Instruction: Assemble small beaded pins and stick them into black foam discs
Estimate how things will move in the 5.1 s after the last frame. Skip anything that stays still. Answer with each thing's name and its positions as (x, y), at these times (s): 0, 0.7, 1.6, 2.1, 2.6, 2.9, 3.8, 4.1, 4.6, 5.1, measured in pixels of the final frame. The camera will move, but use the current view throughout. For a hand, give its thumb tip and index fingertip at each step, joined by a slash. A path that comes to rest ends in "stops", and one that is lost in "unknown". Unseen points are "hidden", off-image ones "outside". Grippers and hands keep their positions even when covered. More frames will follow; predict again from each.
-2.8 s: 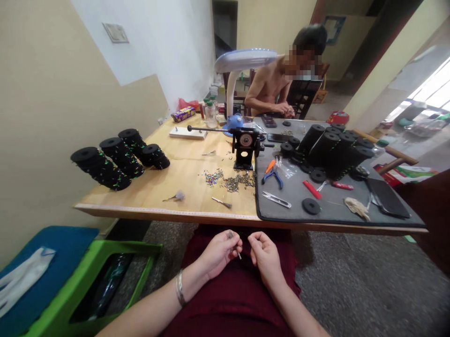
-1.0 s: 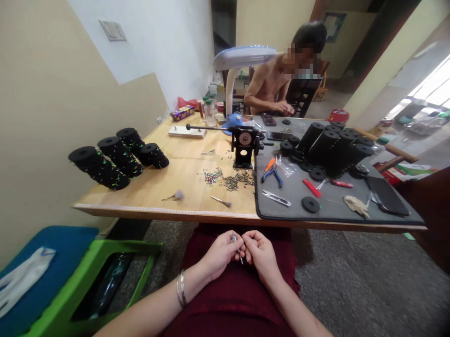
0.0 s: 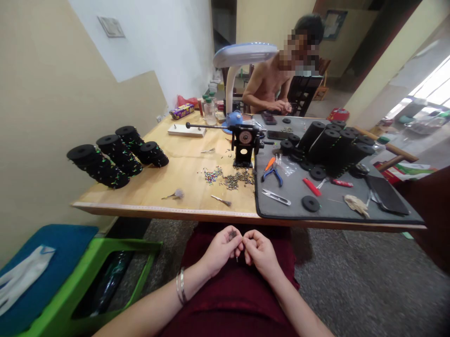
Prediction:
bundle of wire pins with gray beads: (234, 244) (235, 245) (231, 243) (227, 238) (217, 246) (227, 241) hidden hidden hidden (200, 190)
left hand: (245, 235)/(240, 240) (245, 235)/(241, 239) (242, 240)/(243, 244) (236, 231)/(237, 231) (230, 237)/(230, 237) (245, 240)/(246, 239) (240, 233)/(238, 239) (228, 220)/(228, 225) (206, 191)/(213, 180) (224, 205)/(230, 206)
right hand: (243, 237)/(245, 243) (251, 231)/(251, 237) (245, 236)/(246, 240) (243, 248)/(246, 250) (249, 239)/(252, 243) (246, 241)/(249, 247) (240, 234)/(236, 232) (237, 239)/(243, 245) (248, 233)/(250, 239) (251, 233)/(252, 238)

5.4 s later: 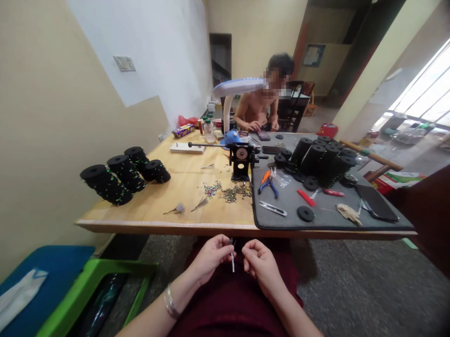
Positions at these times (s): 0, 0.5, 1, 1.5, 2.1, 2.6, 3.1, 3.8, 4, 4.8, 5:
bundle of wire pins with dark beads: (233, 255) (235, 263) (236, 264) (236, 260) (231, 256) (229, 253) (230, 255) (232, 254) (233, 254) (230, 254) (228, 249)
left hand: (236, 247)/(231, 247) (241, 253)/(235, 255) (244, 255)/(237, 257) (242, 252)/(238, 254) (237, 247)/(234, 249) (236, 247)/(233, 249) (239, 252)/(239, 255) (241, 253)/(240, 256) (241, 253)/(239, 255) (241, 257)/(241, 259) (239, 249)/(240, 250)

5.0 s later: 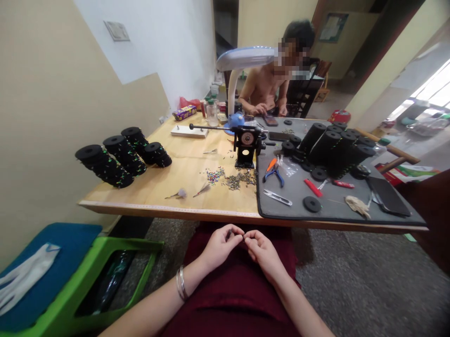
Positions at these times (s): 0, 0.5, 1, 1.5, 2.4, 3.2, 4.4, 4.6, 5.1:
bundle of wire pins with dark beads: (231, 236) (225, 231) (227, 247) (224, 239) (235, 244) (237, 249) (238, 246) (237, 244) (235, 241)
left hand: (242, 237)/(243, 237) (235, 226)/(236, 227) (244, 238)/(245, 238) (241, 233)/(237, 239) (242, 237)/(237, 234) (247, 242)/(239, 241) (245, 236)/(241, 237) (242, 235)/(240, 237) (240, 234)/(237, 235)
right hand: (245, 237)/(246, 239) (246, 247)/(249, 249) (246, 239)/(250, 247) (250, 233)/(241, 235) (248, 232)/(251, 239) (243, 235)/(247, 241) (245, 235)/(248, 242) stops

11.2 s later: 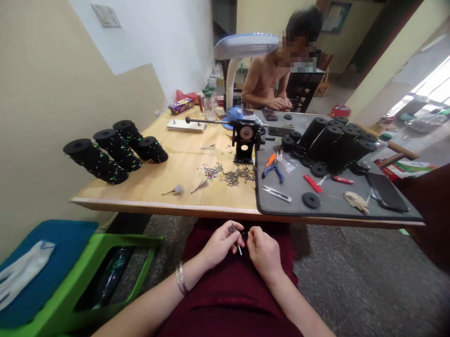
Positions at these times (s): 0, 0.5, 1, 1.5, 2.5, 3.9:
left hand: (242, 232)/(242, 231) (240, 230)/(238, 234) (242, 232)/(239, 234) (244, 233)/(241, 236) (242, 228)/(238, 232) (246, 240)/(243, 235)

